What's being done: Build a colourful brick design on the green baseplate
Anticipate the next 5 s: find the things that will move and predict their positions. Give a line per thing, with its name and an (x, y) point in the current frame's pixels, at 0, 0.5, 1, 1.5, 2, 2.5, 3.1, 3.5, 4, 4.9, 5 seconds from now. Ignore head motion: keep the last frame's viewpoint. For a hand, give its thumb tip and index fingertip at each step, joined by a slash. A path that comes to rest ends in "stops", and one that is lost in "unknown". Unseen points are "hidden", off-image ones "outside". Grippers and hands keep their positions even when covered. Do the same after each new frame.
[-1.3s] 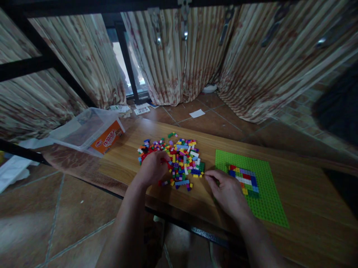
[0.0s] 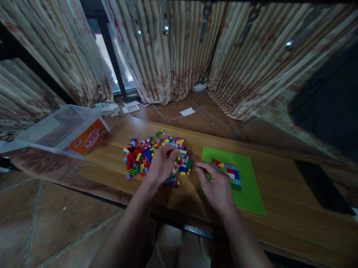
small red brick: hidden (197, 166) (196, 170) (225, 164) (219, 162) stops
left hand: (179, 151)/(181, 155) (198, 163)/(197, 164) (201, 168)/(196, 168) (195, 163)/(192, 164) (195, 163)/(192, 165) (194, 163)/(191, 164) (196, 164)/(192, 165) (195, 164)/(193, 166) (195, 164)/(193, 166) (191, 162)/(190, 164) (182, 158)/(181, 159)
right hand: (199, 169)/(194, 166) (198, 169)/(194, 163) (199, 172)/(196, 171) (227, 163)/(225, 162) (223, 165)/(221, 162) (222, 167)/(220, 165) (224, 166)/(219, 164) (225, 165)/(222, 162) (223, 162)/(220, 163) (233, 158)/(231, 158) (234, 158)/(232, 158)

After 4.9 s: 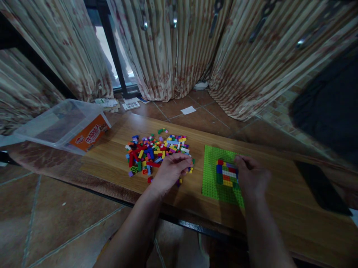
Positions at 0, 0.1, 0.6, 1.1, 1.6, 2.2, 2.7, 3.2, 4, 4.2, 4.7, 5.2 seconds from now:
yellow and purple brick piece: hidden hidden hidden hidden (167, 140) (197, 161) (196, 161) (196, 160) hidden hidden hidden hidden
left hand: (194, 160)/(192, 162) (185, 156)/(184, 157) (161, 154)/(166, 150) (169, 141)/(171, 139) (172, 141)/(170, 142) (197, 158)/(192, 157) (199, 160)/(196, 157) (205, 163)/(200, 167) (180, 165)/(185, 165) (181, 166)/(186, 164) (160, 149)/(162, 146) (136, 146)/(132, 146)
right hand: (235, 157)/(233, 157) (236, 157)/(233, 157) (228, 158)/(225, 158) (225, 160)/(223, 159) (221, 160)/(217, 160) (196, 167)/(197, 161) (201, 165)/(195, 160) (201, 166)/(195, 161) (195, 173)/(193, 172) (191, 172)/(190, 172) (191, 169)/(190, 171) (194, 167)/(193, 169)

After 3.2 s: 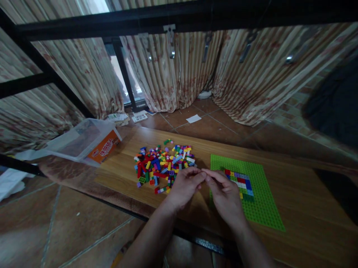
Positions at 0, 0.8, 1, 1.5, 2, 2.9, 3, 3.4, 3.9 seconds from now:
small black brick: hidden hidden hidden hidden hidden (199, 172) (201, 173) (222, 174) (241, 172)
left hand: (210, 174)/(206, 178) (185, 176)/(191, 176) (187, 176)/(192, 175) (166, 160)/(168, 157) (144, 158)/(140, 158) (202, 169)/(199, 173) (204, 172)/(201, 176) (211, 177)/(208, 181) (213, 182)/(210, 185)
right hand: (206, 177)/(200, 172) (201, 184)/(199, 183) (197, 183)/(196, 182) (198, 180)/(197, 182) (200, 178)/(199, 180) (200, 179)/(197, 171) (202, 179)/(198, 175) (225, 177)/(221, 174) (244, 174)/(239, 169)

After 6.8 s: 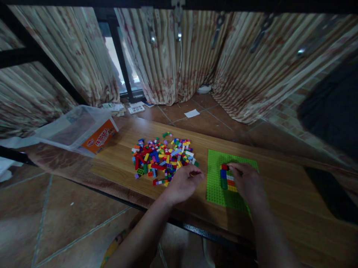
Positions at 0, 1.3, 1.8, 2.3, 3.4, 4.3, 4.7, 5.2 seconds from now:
small black brick: hidden hidden (175, 153) (202, 161) (233, 167) stops
left hand: (206, 176)/(206, 180) (172, 161)/(180, 159) (174, 158)/(177, 158) (202, 162)/(199, 165) (210, 168)/(210, 170) (209, 167)/(209, 170) (187, 155)/(186, 156) (180, 163)/(181, 159)
right hand: (232, 167)/(227, 167) (235, 164)/(232, 165) (236, 164)/(232, 164) (208, 171)/(207, 161) (233, 168)/(230, 166) (232, 169)/(229, 165) (254, 161)/(249, 161) (232, 163)/(227, 162)

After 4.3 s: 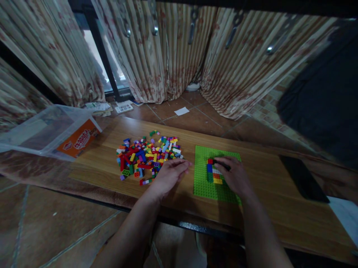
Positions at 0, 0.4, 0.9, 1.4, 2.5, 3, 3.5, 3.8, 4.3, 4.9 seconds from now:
flat grey brick: hidden hidden hidden hidden hidden hidden (166, 174) (167, 169) (185, 167) (184, 175)
left hand: (192, 163)/(193, 166) (170, 153)/(171, 154) (166, 161)/(167, 157) (167, 164)/(170, 167) (149, 156)/(152, 150) (157, 164)/(167, 161) (154, 165)/(163, 167) (156, 162)/(164, 163) (159, 162)/(166, 159) (154, 164)/(165, 165)
right hand: (216, 163)/(214, 160) (234, 155)/(230, 155) (214, 157)/(211, 157) (205, 160)/(203, 159) (185, 170)/(181, 169) (175, 174)/(172, 168) (170, 175)/(167, 172) (170, 171)/(168, 171) (190, 168)/(186, 166) (187, 174)/(184, 175)

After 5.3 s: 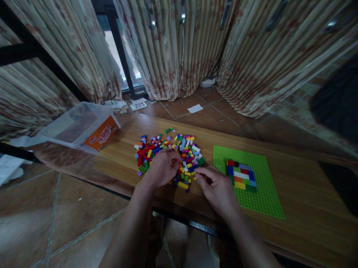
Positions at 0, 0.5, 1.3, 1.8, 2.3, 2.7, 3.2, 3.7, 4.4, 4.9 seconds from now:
tiny yellow brick: hidden (193, 174) (214, 166) (248, 163) (240, 164) stops
left hand: (176, 162)/(183, 164) (177, 164)/(181, 164) (176, 159)/(179, 160) stops
right hand: (198, 174)/(193, 173) (199, 174)/(193, 175) (215, 169)/(213, 168) (249, 165)/(246, 163) (242, 163)/(236, 163) (243, 163)/(236, 160) (242, 162)/(240, 153) stops

